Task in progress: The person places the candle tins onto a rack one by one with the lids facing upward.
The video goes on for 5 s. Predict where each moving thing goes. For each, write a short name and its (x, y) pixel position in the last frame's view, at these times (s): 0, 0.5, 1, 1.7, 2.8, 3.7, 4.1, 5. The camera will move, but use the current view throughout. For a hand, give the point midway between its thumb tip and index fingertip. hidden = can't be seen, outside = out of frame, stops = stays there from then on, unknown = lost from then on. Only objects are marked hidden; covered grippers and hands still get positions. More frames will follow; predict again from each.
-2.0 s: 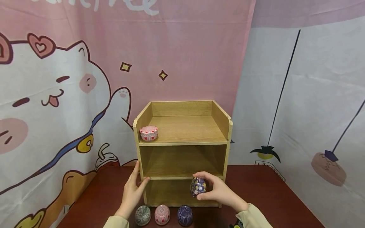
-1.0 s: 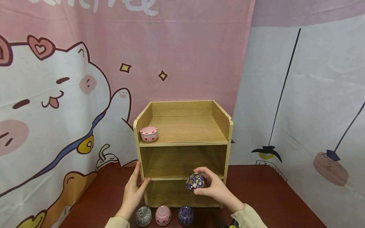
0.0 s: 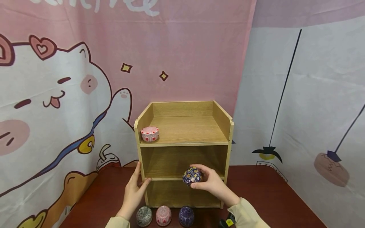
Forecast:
blue and yellow patterned candle tin: (192, 177) (192, 177) (190, 177) (189, 175) (186, 171) (185, 165) (183, 163) (186, 155)
right hand: (194, 175) (194, 175) (193, 176) (192, 174) (189, 170) (188, 164) (186, 161) (189, 155)

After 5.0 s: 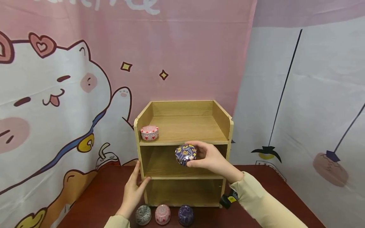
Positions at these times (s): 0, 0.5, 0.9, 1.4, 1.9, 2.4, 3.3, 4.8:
blue and yellow patterned candle tin: (185, 155) (187, 151) (186, 145) (181, 140) (177, 135) (175, 131) (172, 129) (170, 130)
right hand: (189, 154) (190, 150) (189, 145) (185, 139) (181, 134) (179, 130) (177, 127) (173, 128)

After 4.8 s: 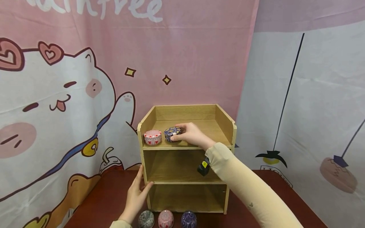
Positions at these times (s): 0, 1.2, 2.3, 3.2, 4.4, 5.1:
right hand: (176, 132) (174, 132) (176, 131) (197, 144) (196, 211) (189, 214)

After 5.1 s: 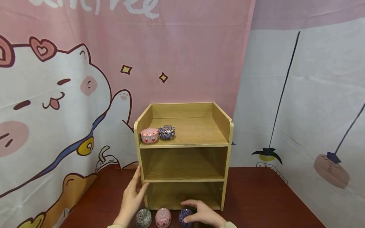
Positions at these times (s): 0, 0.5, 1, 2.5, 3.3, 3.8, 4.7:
purple patterned candle tin: (186, 218) (186, 217) (186, 216) (185, 216) (188, 214) (189, 213) (194, 211)
right hand: (186, 212) (187, 213) (186, 213) (186, 218) (190, 216) (191, 214) (195, 211)

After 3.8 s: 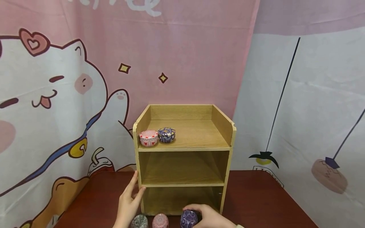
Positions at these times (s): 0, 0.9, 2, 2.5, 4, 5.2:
purple patterned candle tin: (189, 219) (194, 218) (193, 212) (194, 209) (193, 198) (195, 193)
right hand: (190, 220) (195, 217) (194, 208) (196, 210) (194, 196) (196, 192)

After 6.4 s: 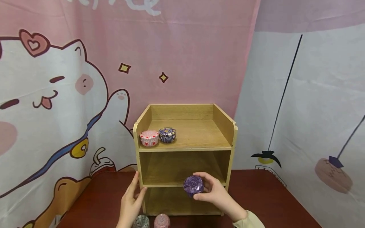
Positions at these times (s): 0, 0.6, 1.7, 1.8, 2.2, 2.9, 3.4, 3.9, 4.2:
purple patterned candle tin: (193, 186) (189, 180) (187, 171) (187, 171) (188, 167) (188, 159) (189, 153) (189, 145) (188, 141)
right hand: (197, 185) (193, 179) (190, 171) (191, 171) (192, 166) (193, 158) (193, 152) (193, 145) (193, 140)

